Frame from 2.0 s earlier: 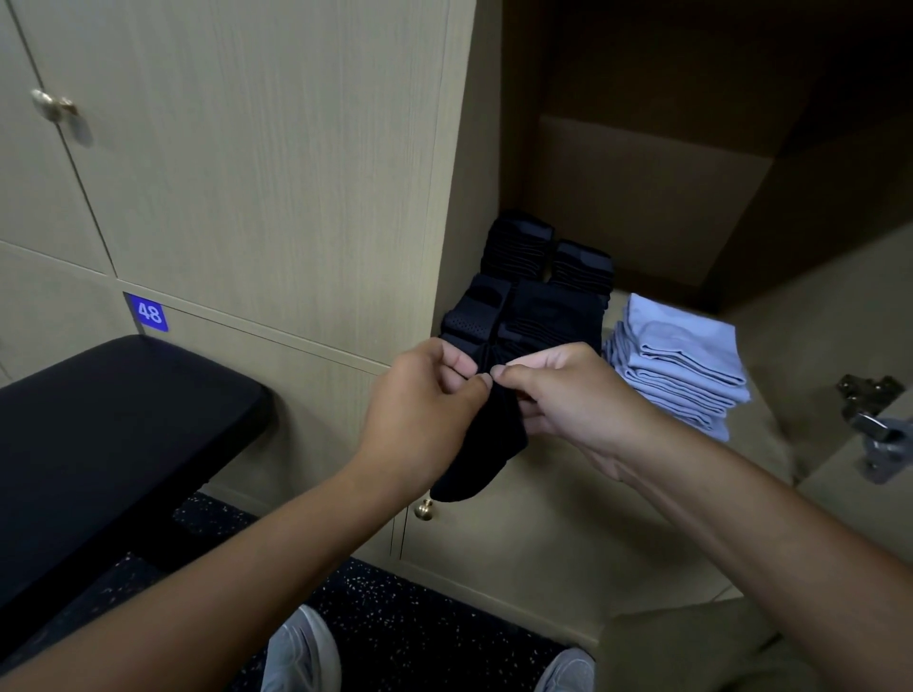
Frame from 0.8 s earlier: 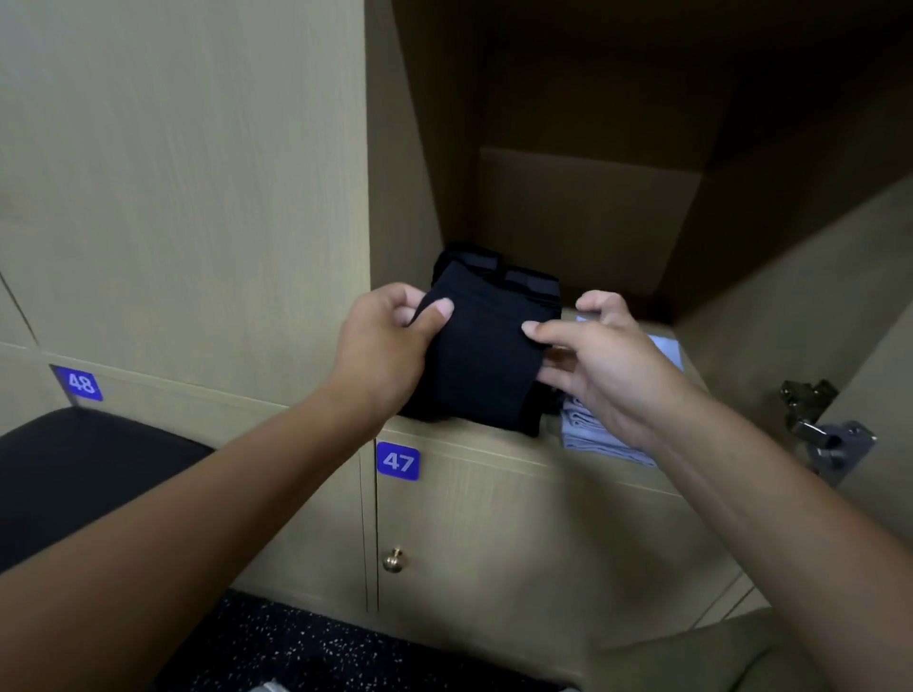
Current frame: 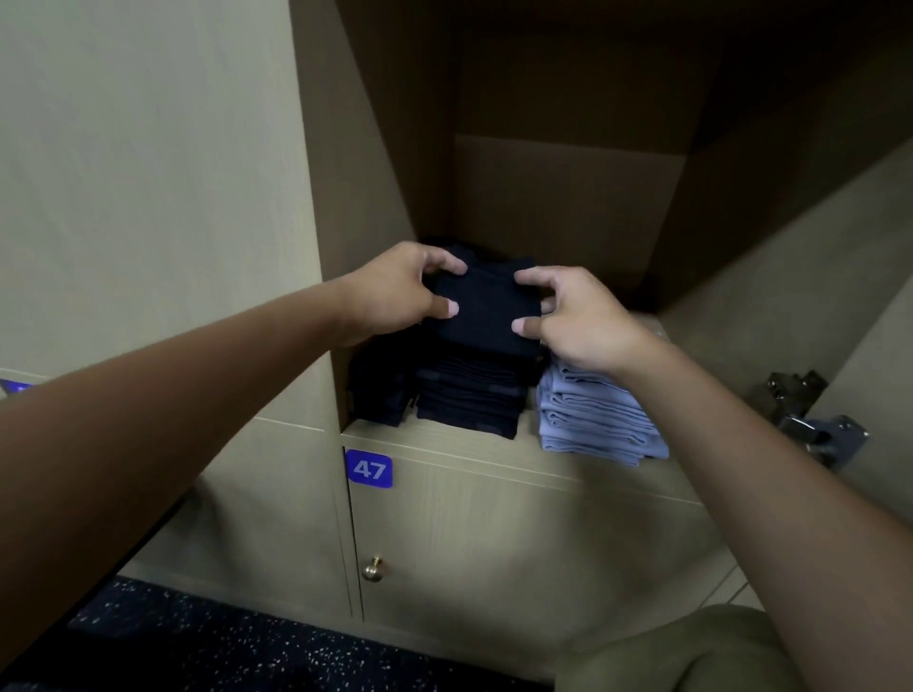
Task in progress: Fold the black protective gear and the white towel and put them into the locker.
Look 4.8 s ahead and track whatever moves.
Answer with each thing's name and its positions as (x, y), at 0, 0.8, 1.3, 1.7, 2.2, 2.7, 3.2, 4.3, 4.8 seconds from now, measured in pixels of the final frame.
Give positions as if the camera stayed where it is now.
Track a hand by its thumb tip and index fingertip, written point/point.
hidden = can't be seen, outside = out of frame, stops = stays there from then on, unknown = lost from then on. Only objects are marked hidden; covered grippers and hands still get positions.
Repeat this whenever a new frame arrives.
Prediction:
black protective sleeve: (485, 304) (478, 332) stops
black wrist brace: hidden hidden hidden hidden outside outside outside outside (86, 474)
black wrist brace: hidden hidden hidden hidden hidden hidden outside (8, 588) (17, 654)
left hand: (458, 309)/(471, 270) (455, 321)/(459, 298) (326, 396)/(337, 382) outside outside outside unknown
right hand: (510, 327)/(514, 276) (494, 333)/(511, 325) (379, 328)/(393, 337) (43, 511)/(52, 473) outside outside outside outside/(5, 455) (100, 460)/(140, 438)

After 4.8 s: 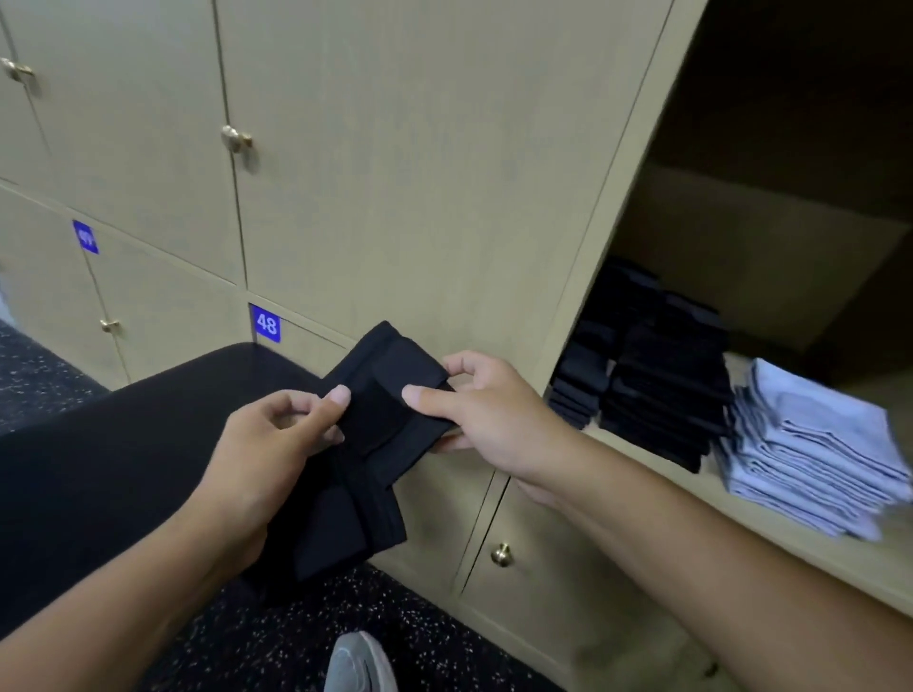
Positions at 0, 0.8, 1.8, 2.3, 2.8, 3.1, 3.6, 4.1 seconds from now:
black wrist brace: (388, 399) (528, 450) (706, 307) (727, 281) (708, 299) (696, 303) (699, 316) (699, 316)
black wrist brace: (328, 525) (383, 590) (413, 559) (436, 513) (433, 511) (432, 515) (440, 511) (464, 515)
left hand: (353, 387)/(345, 426) (449, 461)/(463, 459) (428, 437)/(431, 464) (448, 403)/(451, 429) (440, 407)/(444, 423) (440, 411)/(444, 430) (445, 407)/(449, 429) (455, 405)/(457, 424)
right hand: (405, 391)/(420, 382) (527, 396)/(519, 410) (729, 289)/(736, 287) (757, 287)/(744, 279) (739, 309)/(737, 300) (725, 303)/(728, 307) (715, 277)/(718, 281) (522, 435)/(525, 434)

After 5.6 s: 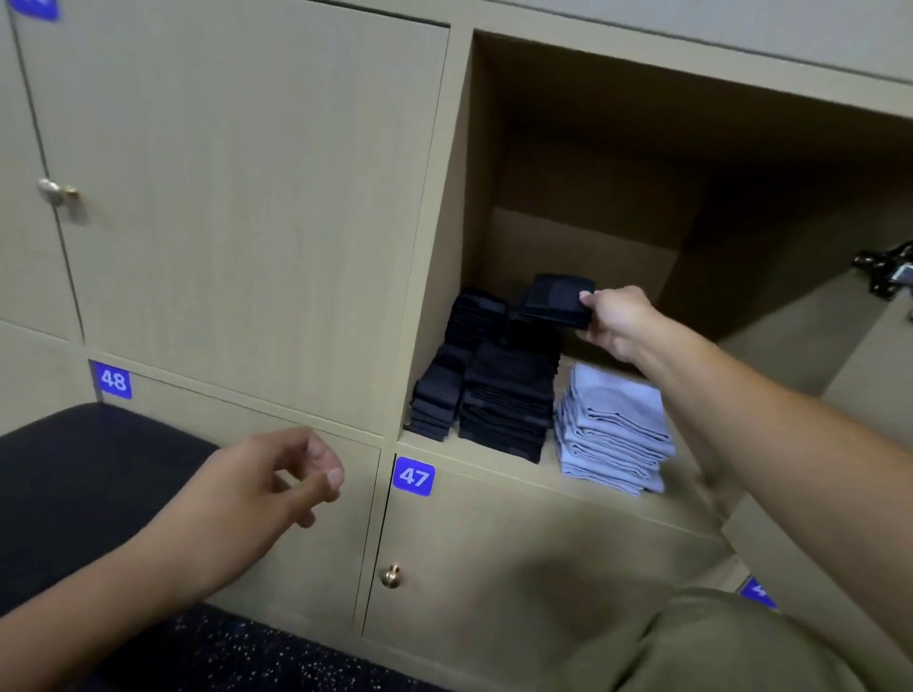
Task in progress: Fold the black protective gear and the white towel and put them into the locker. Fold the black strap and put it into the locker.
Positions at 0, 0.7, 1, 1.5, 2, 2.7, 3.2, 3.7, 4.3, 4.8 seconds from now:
black wrist brace: (558, 300) (537, 306) (536, 318) stops
left hand: (340, 472)/(341, 483) (433, 430)/(437, 429) (420, 435)/(426, 433) (389, 436)/(381, 447) (223, 453)/(209, 463) unknown
right hand: (581, 301)/(582, 295) (557, 312)/(558, 306) (561, 316)/(563, 320) (549, 305)/(551, 312) (407, 343)/(405, 338) unknown

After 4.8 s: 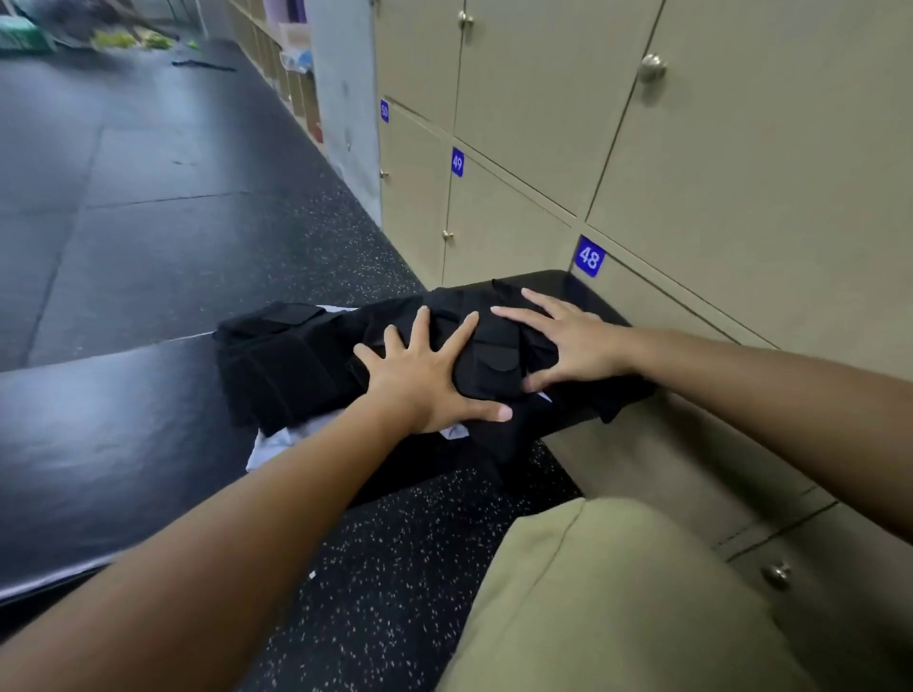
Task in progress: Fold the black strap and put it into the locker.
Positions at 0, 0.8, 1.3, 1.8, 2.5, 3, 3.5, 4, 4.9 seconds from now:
pile of black gear with white towel: (442, 368) (528, 352) (548, 359) stops
black strap: hidden hidden hidden (605, 284) (803, 329) outside outside outside outside
black strap: hidden hidden hidden hidden hidden hidden (615, 269) (618, 272) (765, 284)
left hand: (513, 413)/(475, 310) (571, 368)/(541, 275) (644, 353)/(632, 305) (643, 351)/(641, 333) (821, 233)/(802, 250) outside/(890, 331) (649, 347)/(656, 322) (627, 334)/(622, 331) (787, 217)/(776, 228)
right hand: (520, 389)/(496, 310) (659, 368)/(657, 292) (877, 471)/(859, 412) (850, 483)/(824, 433) (891, 376)/(901, 330) outside outside outside outside

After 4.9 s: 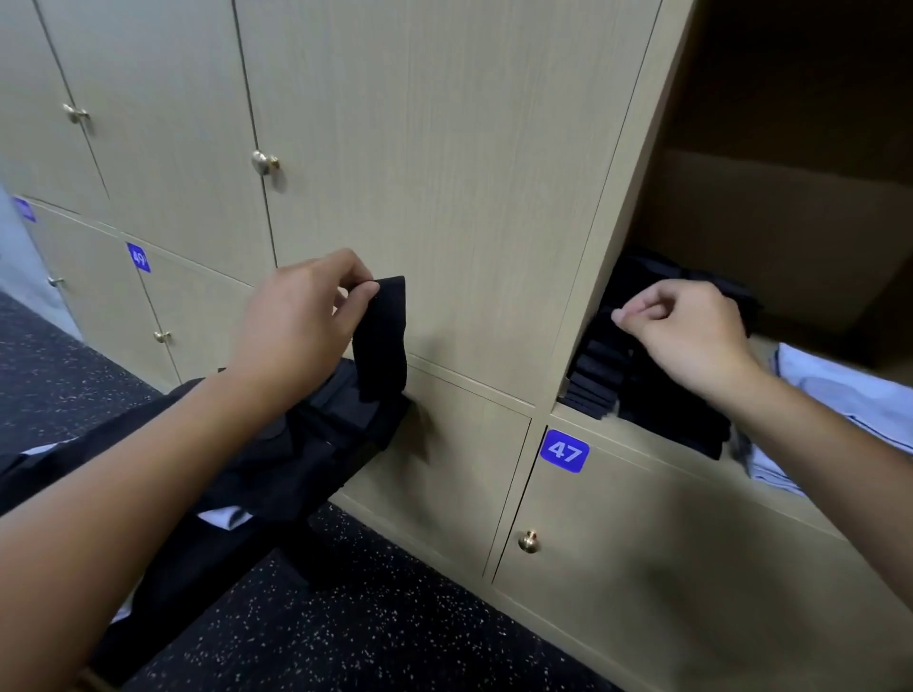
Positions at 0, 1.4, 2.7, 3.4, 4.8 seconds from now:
black strap: (379, 338) (474, 393) (614, 322) (611, 332) (612, 352)
black strap: hidden (265, 431) (409, 395) (429, 419) (471, 438)
left hand: (370, 282)/(366, 293) (266, 483)/(268, 429) (416, 345)/(404, 349) (434, 362)/(425, 366) (419, 361)/(407, 374)
right hand: (616, 309)/(624, 317) (481, 387)/(487, 371) (633, 315)/(639, 306) (618, 315)/(638, 312) (482, 425)/(488, 421)

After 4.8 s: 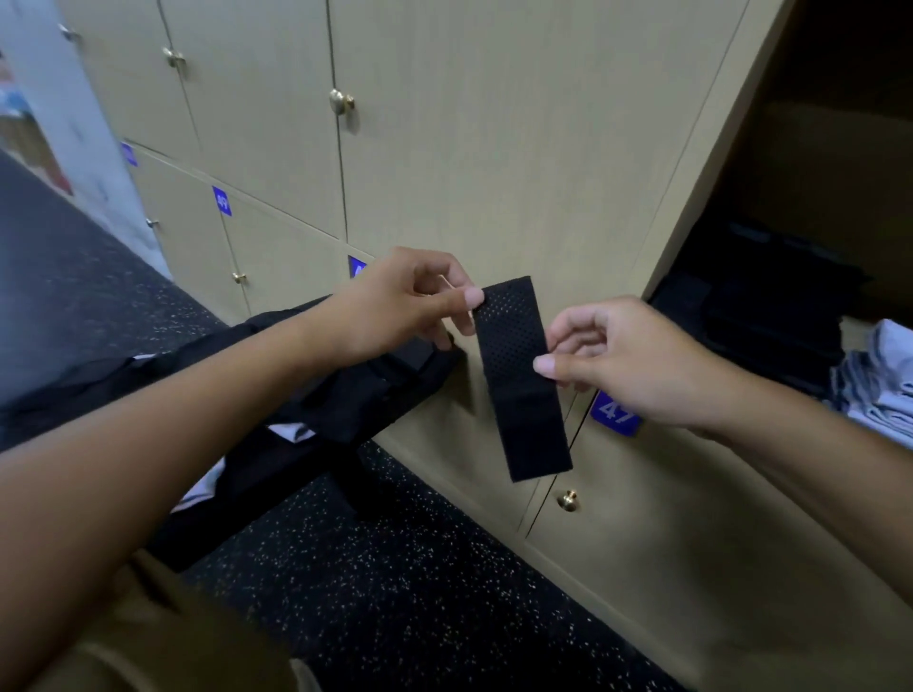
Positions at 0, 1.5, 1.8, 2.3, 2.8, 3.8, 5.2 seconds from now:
black strap: (521, 378) (698, 276) (731, 249) (688, 274) (674, 295) hidden hidden
black strap: hidden (353, 330) (381, 319) (480, 324) (513, 329) (736, 238) (678, 303)
left hand: (476, 298)/(462, 312) (335, 369)/(324, 345) (350, 336)/(345, 318) (455, 338)/(454, 320) (495, 339)/(493, 320) (719, 242)/(708, 222) (663, 355)/(688, 294)
right hand: (534, 366)/(540, 363) (730, 262)/(731, 255) (759, 241)/(770, 237) (720, 274)/(724, 263) (692, 281)/(711, 279) (767, 234)/(758, 226) (681, 283)/(685, 279)

